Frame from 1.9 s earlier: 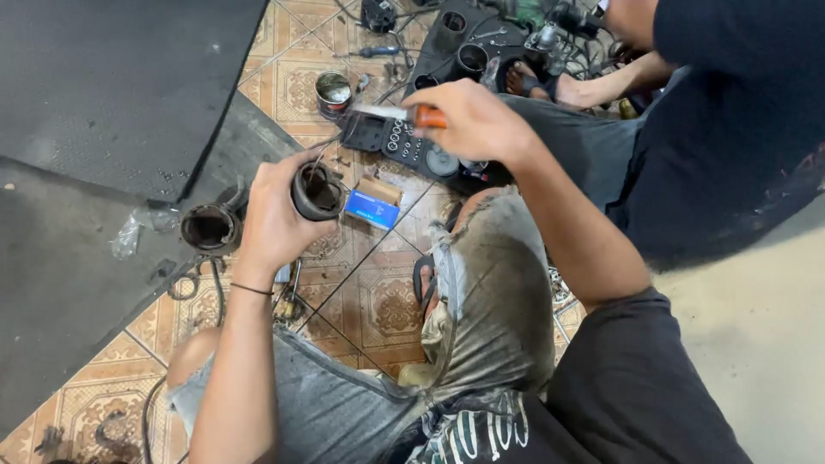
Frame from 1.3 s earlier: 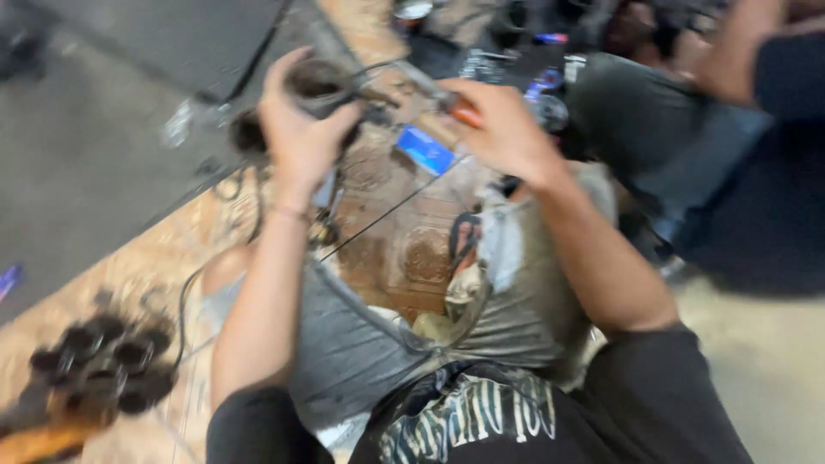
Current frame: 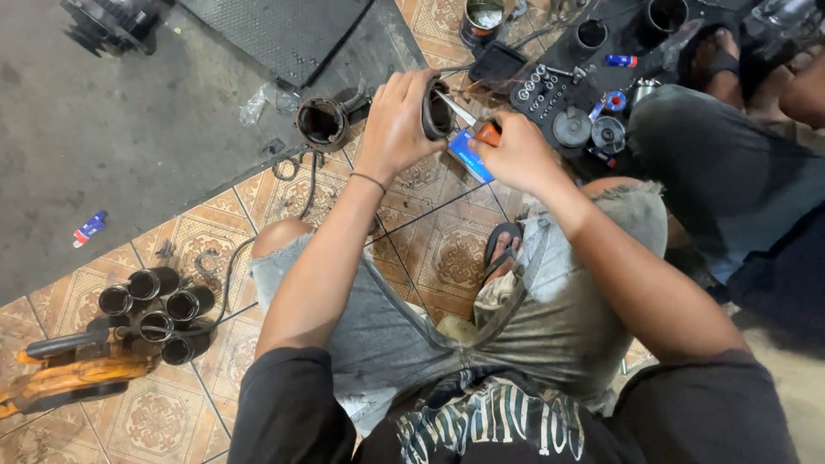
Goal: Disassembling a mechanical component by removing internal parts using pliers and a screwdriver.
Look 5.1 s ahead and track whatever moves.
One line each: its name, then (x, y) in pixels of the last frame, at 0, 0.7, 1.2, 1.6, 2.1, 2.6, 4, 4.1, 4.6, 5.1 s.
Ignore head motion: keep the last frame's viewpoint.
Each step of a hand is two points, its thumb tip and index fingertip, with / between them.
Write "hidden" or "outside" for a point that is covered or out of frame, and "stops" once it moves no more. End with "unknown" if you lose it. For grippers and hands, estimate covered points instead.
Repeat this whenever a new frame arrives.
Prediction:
dark cylindrical motor housing: (434, 110) (398, 101) (392, 104) (383, 86) (407, 104) (411, 118) (392, 141) (393, 133) (407, 139) (394, 120)
orange-handled needle-nose pliers: (478, 126) (479, 139) (512, 111) (483, 141) (465, 135) (494, 130) (478, 140) (471, 143) (445, 158) (492, 98)
left hand: (441, 142)/(435, 70) (407, 113)/(397, 73) (409, 134)/(394, 79) (410, 112)/(375, 60) (427, 132)/(393, 80) (424, 152)/(399, 92) (404, 177)/(415, 128) (405, 172)/(401, 123) (419, 178)/(417, 104) (427, 157)/(406, 114)
right hand: (478, 146)/(487, 140) (478, 157)/(486, 157) (513, 134)/(522, 121) (491, 168)/(488, 164) (468, 162)/(475, 164) (491, 153)/(493, 148) (494, 160)/(474, 132) (487, 162)/(469, 131) (456, 176)/(450, 150) (539, 125)/(496, 58)

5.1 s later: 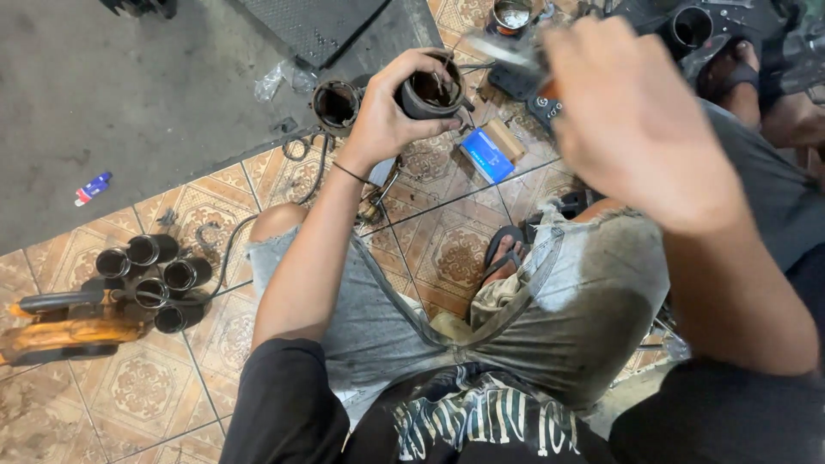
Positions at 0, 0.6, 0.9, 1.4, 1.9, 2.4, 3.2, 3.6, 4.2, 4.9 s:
dark cylindrical motor housing: (431, 88) (407, 70) (404, 78) (396, 94) (359, 163) (351, 167) (352, 157) (353, 156) (358, 203) (375, 217)
orange-handled needle-nose pliers: (536, 67) (448, 127) (440, 118) (443, 125) (390, 190) (397, 219) (404, 216) (451, 210) (442, 212) (496, 118)
left hand: (457, 129)/(444, 82) (371, 44)/(401, 45) (375, 48)/(407, 50) (369, 65)/(394, 61) (326, 142)/(346, 138) (318, 147)/(348, 148) (317, 147)/(344, 143) (338, 138)/(340, 132) (394, 214)/(343, 171) (401, 232)/(365, 179)
right hand: (577, 99)/(547, 27) (459, 155)/(446, 152) (445, 138)/(439, 141) (450, 144)/(447, 147) (394, 188)/(388, 199) (411, 237)/(413, 243) (418, 233)/(410, 235) (470, 226)/(445, 215) (459, 228)/(424, 189) (485, 130)/(463, 100)

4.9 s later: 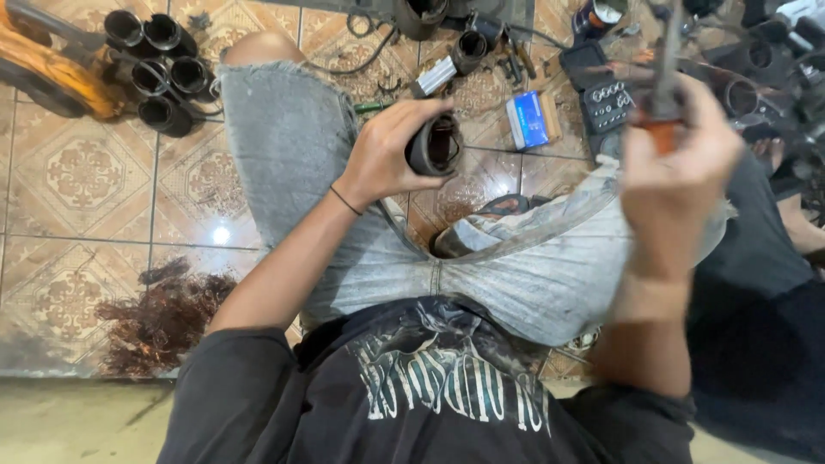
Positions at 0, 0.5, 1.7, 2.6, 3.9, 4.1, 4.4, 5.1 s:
dark cylindrical motor housing: (436, 146) (406, 116) (415, 124) (433, 138) (420, 144) (420, 146) (417, 134) (423, 130)
orange-handled needle-nose pliers: (661, 110) (533, 165) (490, 141) (493, 133) (481, 138) (483, 138) (481, 146) (458, 149)
left hand: (448, 174)/(453, 101) (433, 145)/(411, 75) (443, 148)/(423, 88) (439, 171)/(437, 109) (442, 160)/(441, 117) (443, 161)/(441, 118) (442, 155)/(437, 104) (439, 163)/(437, 100)
right hand: (637, 116)/(644, 74) (551, 188)/(522, 165) (490, 162)/(480, 150) (488, 147)/(490, 137) (478, 162)/(471, 124) (484, 157)/(470, 127) (484, 166)/(470, 135) (470, 174)/(456, 138)

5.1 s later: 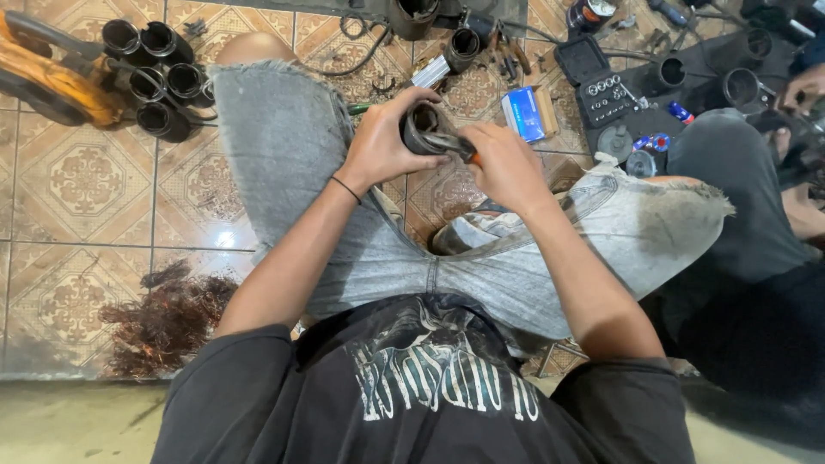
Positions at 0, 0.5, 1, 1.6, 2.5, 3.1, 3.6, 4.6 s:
dark cylindrical motor housing: (427, 129) (413, 130) (391, 99) (384, 93) (376, 99) (380, 102) (394, 109) (387, 105)
orange-handled needle-nose pliers: (463, 147) (456, 91) (476, 158) (420, 152) (408, 166) (429, 156) (419, 153) (421, 156)
left hand: (444, 162)/(439, 99) (436, 143)/(422, 127) (374, 66)/(382, 73) (360, 49)/(382, 73) (356, 57)/(373, 72) (361, 61)/(380, 81) (378, 70)/(385, 88) (367, 64)/(386, 86)
right hand: (475, 172)/(460, 137) (484, 94)/(491, 96) (483, 178)/(480, 183) (418, 164)/(417, 174) (410, 177)/(418, 193) (434, 174)/(433, 187) (423, 157)/(418, 169) (428, 179)/(434, 194)

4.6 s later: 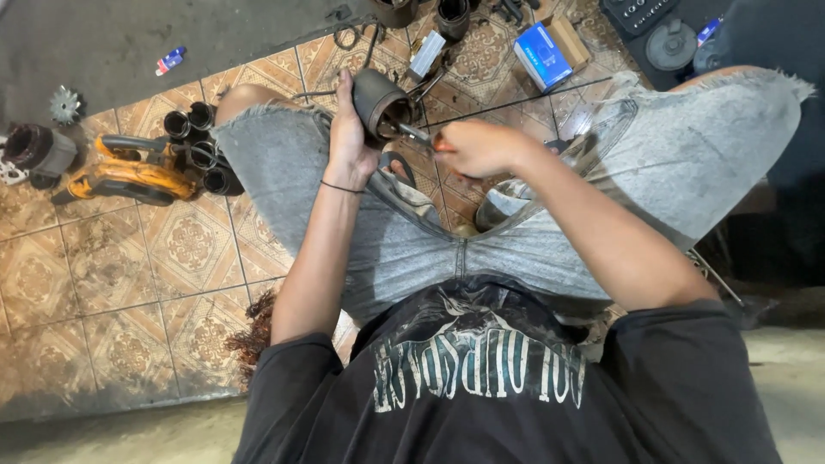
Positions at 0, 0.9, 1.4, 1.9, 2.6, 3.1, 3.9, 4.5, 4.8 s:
dark cylindrical motor housing: (380, 103) (374, 99) (377, 100) (385, 100) (371, 97) (419, 124) (420, 119) (431, 140) (409, 128)
orange-handled needle-nose pliers: (429, 140) (439, 128) (432, 129) (428, 126) (426, 148) (487, 106) (509, 94) (558, 22) (647, 35)
left hand: (342, 74)/(377, 84) (333, 74)/(372, 81) (335, 77)/(372, 81) (345, 74)/(375, 83) (326, 73)/(366, 79) (444, 118)/(412, 98) (454, 135)/(404, 86) (461, 149)/(438, 117) (429, 111)/(407, 99)
right hand: (443, 161)/(455, 174) (445, 138)/(464, 149) (434, 140)/(464, 153) (429, 133)/(440, 155) (434, 161)/(463, 173) (496, 126)/(515, 130) (515, 117)/(542, 115) (550, 45)/(571, 65) (643, 62)/(662, 72)

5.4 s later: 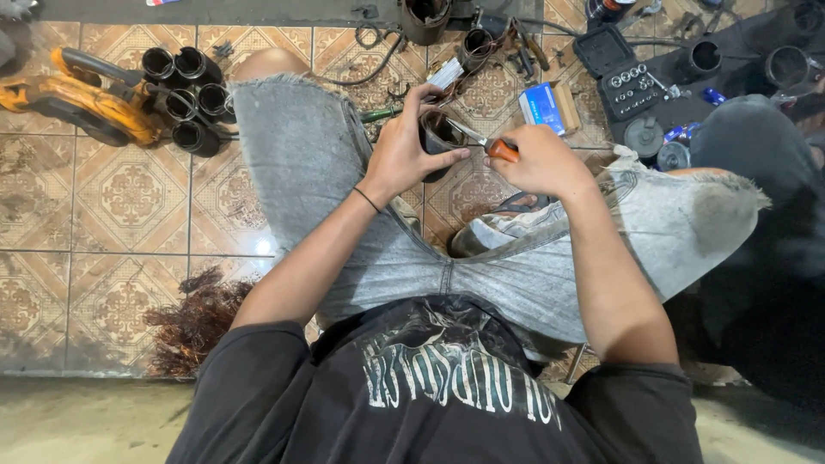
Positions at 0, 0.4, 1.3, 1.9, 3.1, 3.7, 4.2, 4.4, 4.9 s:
dark cylindrical motor housing: (441, 139) (444, 143) (436, 143) (425, 132) (432, 139) (432, 155) (427, 150) (423, 147) (417, 127)
orange-handled needle-nose pliers: (489, 144) (485, 139) (584, 84) (483, 146) (525, 133) (511, 130) (486, 151) (479, 144) (508, 111)
left hand: (467, 159)/(436, 87) (469, 166)/(437, 86) (455, 170)/(443, 101) (454, 151)/(425, 89) (451, 151)/(439, 93) (441, 145)/(446, 97) (454, 169)/(448, 106) (447, 161)/(439, 130) (431, 117)/(420, 114)
right hand: (495, 163)/(505, 163) (494, 157)/(509, 158) (571, 102)/(575, 108) (487, 168)/(505, 170) (524, 155)/(539, 142) (511, 153)/(519, 141) (497, 171)/(500, 155) (492, 163)/(496, 146) (508, 124)/(512, 116)

